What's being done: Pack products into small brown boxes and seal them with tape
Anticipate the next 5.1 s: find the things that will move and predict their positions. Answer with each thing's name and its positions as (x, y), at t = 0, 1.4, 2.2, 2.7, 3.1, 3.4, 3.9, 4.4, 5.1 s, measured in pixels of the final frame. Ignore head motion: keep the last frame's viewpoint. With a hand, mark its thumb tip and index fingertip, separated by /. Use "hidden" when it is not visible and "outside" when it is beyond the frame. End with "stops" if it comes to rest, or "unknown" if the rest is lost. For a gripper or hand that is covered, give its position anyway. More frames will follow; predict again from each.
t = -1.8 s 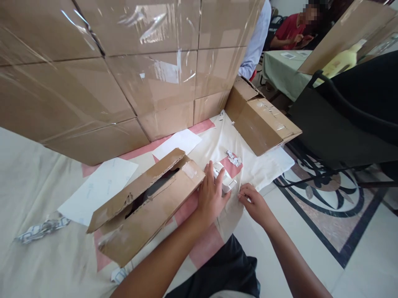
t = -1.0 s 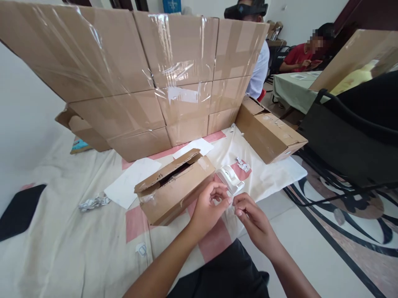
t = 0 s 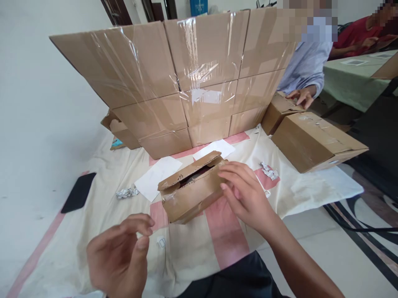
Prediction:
long brown cardboard box: (192, 188) (191, 193) (186, 197) (181, 196) stops
crumpled strip of white labels: (269, 171) (269, 171) (269, 171) (269, 171) (271, 168) (272, 171) (266, 173) (272, 175) (274, 177)
left hand: (145, 235)/(123, 232) (177, 188)/(167, 174) (170, 190)/(159, 174) unknown
right hand: (224, 185)/(217, 178) (190, 186)/(188, 172) (271, 169)/(263, 167) (274, 177)/(269, 176) (279, 175)/(274, 175) (280, 177)/(273, 172) (275, 180)/(275, 163) (277, 180)/(287, 159) (282, 178)/(290, 160)

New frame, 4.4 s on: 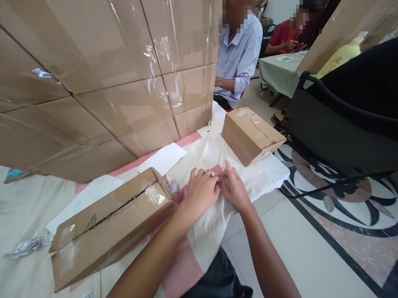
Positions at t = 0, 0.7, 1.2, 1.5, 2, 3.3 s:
long brown cardboard box: (113, 229) (113, 229) (126, 214) (118, 223) (117, 226) (109, 228)
small white sticker label: hidden hidden (225, 177) (162, 201) (161, 205) hidden
left hand: (216, 184)/(216, 182) (214, 180)/(214, 188) (146, 219)/(129, 186) (126, 240)/(122, 199) (126, 240)/(123, 198) (126, 240)/(127, 200)
right hand: (223, 179)/(226, 159) (227, 176)/(232, 157) (225, 177)/(229, 160) (170, 198)/(166, 185) (165, 203)/(160, 202) (163, 219)/(156, 209)

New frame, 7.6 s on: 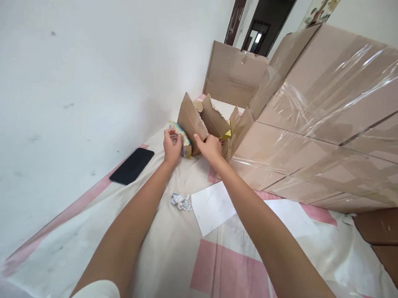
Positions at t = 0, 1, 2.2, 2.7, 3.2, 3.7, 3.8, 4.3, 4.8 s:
small brown box with torn flaps: (203, 126) (271, 275) outside outside outside outside outside outside outside
blue and yellow snack packet: (181, 138) outside hidden (302, 293) outside outside outside hidden hidden
left hand: (180, 135)/(176, 132) outside outside/(311, 276) outside outside outside outside (279, 286)/(282, 250) outside/(293, 291)
right hand: (195, 135)/(201, 143) outside unknown

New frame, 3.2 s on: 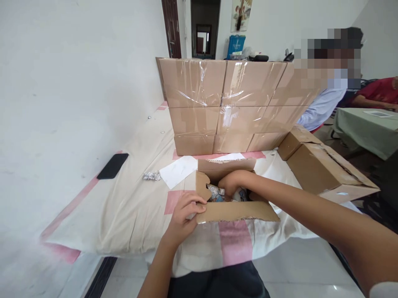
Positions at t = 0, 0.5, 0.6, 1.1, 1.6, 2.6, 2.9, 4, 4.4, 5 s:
small brown box with torn flaps: (230, 195) (231, 194) (231, 191) (227, 186) (232, 180) (226, 183) stops
left hand: (202, 209)/(205, 212) (202, 214)/(206, 212) (202, 212)/(207, 208) (197, 182)/(198, 167) (200, 185)/(206, 183) (205, 192)/(210, 184) (250, 221)/(247, 202) (278, 213)/(279, 191) (277, 213)/(274, 188) (278, 213)/(273, 188)
right hand: (222, 205)/(226, 197) (244, 176)/(246, 186) (249, 171)/(246, 178) (265, 181)/(255, 175) (255, 172)/(250, 174) (280, 189)/(286, 200) (283, 187)/(287, 197) (280, 188)/(285, 197) (278, 189)/(282, 197) (278, 187)/(283, 194)

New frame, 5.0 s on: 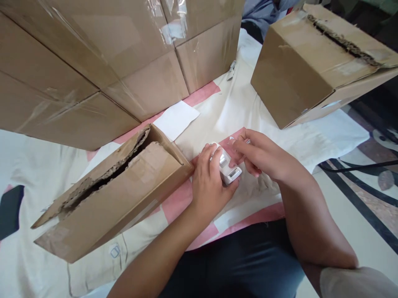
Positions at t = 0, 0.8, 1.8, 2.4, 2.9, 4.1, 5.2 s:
white tape dispenser: (226, 166) (226, 166) (224, 165) (224, 166) (223, 165) (220, 164) (219, 163)
left hand: (238, 175)/(221, 147) (239, 175)/(220, 147) (243, 176)/(218, 147) (242, 176)/(218, 146) (245, 178)/(218, 147) (231, 170)/(213, 144) (230, 171)/(209, 143)
right hand: (229, 142)/(239, 148) (223, 143)/(235, 150) (242, 180)/(254, 173) (236, 180)/(251, 172) (237, 180)/(246, 175) (233, 176)/(246, 172) (236, 180)/(247, 176)

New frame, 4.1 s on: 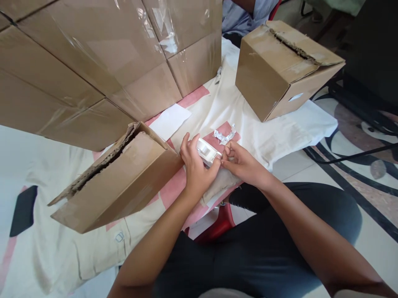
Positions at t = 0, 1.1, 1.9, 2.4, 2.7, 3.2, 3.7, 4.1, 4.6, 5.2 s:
small brown box with torn flaps: (115, 179) (115, 179) (115, 179) (105, 193) (130, 176) (127, 178) (129, 175) (116, 177) stops
left hand: (218, 157)/(201, 135) (217, 157)/(197, 134) (146, 192)/(149, 187) outside (28, 235)/(59, 232) (75, 206)/(80, 197) (79, 196)/(83, 173) (81, 183)/(92, 171) unknown
right hand: (219, 161)/(229, 157) (222, 165)/(230, 160) (145, 194)/(156, 192) (66, 184)/(58, 164) (92, 201)/(88, 174) (96, 199)/(92, 172) (97, 191)/(97, 170) (111, 188)/(119, 174) (235, 137)/(225, 139) (235, 128)/(232, 130)

